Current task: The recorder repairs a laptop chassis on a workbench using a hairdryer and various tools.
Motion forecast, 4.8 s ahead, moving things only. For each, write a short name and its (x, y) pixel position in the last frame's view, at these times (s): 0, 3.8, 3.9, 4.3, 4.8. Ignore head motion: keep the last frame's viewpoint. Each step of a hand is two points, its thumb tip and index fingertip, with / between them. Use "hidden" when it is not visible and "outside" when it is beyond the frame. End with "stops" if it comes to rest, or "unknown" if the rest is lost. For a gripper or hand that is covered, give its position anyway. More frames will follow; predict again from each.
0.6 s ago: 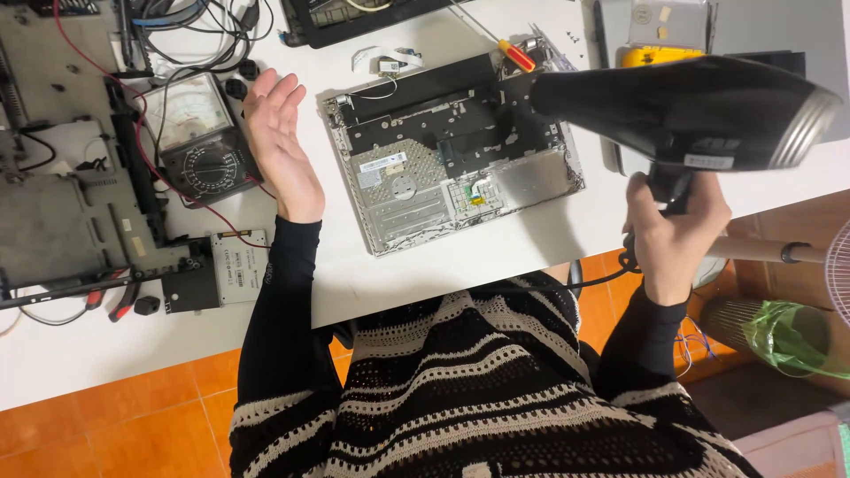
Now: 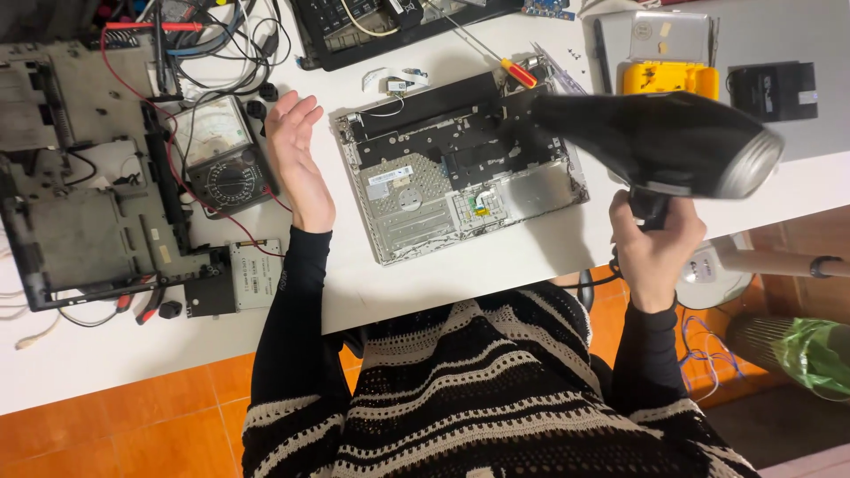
black hair dryer: (660, 143) hidden (671, 267) (738, 232) (738, 203)
left hand: (283, 123)/(298, 95) (253, 143)/(282, 98) (264, 138)/(297, 95) (275, 129)/(314, 92) (276, 124)/(312, 83)

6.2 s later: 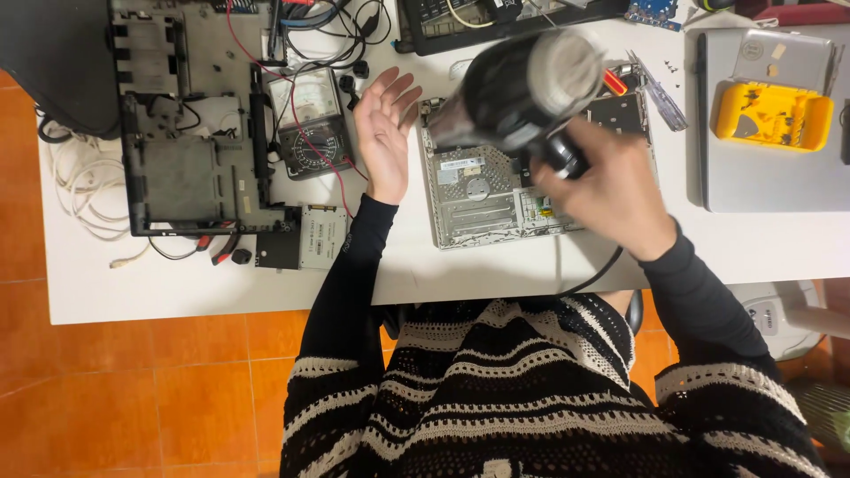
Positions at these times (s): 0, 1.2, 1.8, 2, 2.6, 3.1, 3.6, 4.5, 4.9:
black hair dryer: (521, 90) (720, 33) outside outside outside stops
left hand: (363, 98)/(395, 70) (341, 122)/(320, 81) (370, 114)/(349, 71) (382, 109)/(362, 68) (366, 110)/(345, 77) (379, 111)/(373, 86) (738, 343)/(817, 326) (470, 85)/(466, 63) (453, 91)/(450, 70)
right hand: (546, 163)/(550, 142) (694, 142)/(701, 148) outside outside unknown

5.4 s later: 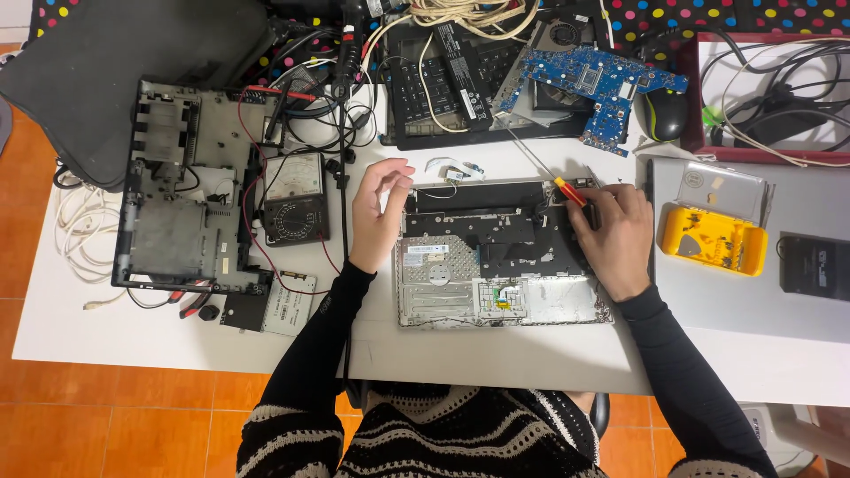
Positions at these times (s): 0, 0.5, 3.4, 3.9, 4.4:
red and yellow screwdriver: (555, 178) (565, 171) hidden (584, 189) (571, 189)
left hand: (406, 181)/(406, 166) (407, 182)/(405, 165) (489, 301)/(498, 299) (486, 306)/(498, 304) (473, 275)/(489, 264)

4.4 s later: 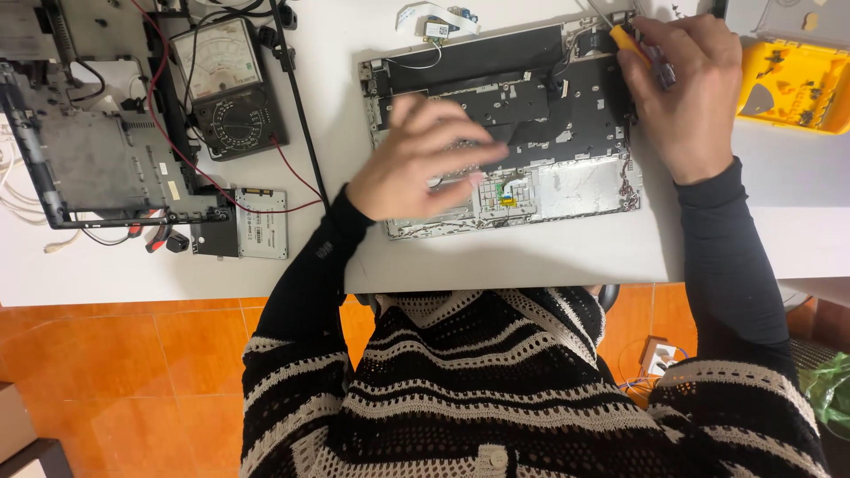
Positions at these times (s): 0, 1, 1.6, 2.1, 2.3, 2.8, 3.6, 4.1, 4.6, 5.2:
red and yellow screwdriver: (615, 31) hidden (580, 6) stops
left hand: (473, 177)/(493, 159) (359, 54)/(362, 34) (277, 66)/(279, 42) (279, 57)/(285, 30) (285, 54)/(285, 26) (324, 49)/(340, 19) (335, 55)/(365, 30) stops
right hand: (641, 66)/(644, 37) outside outside outside outside (618, 27)/outside (622, 45)/(615, 8) (622, 43)/(616, 9) (623, 43)/(616, 7) (624, 42)/(611, 11)

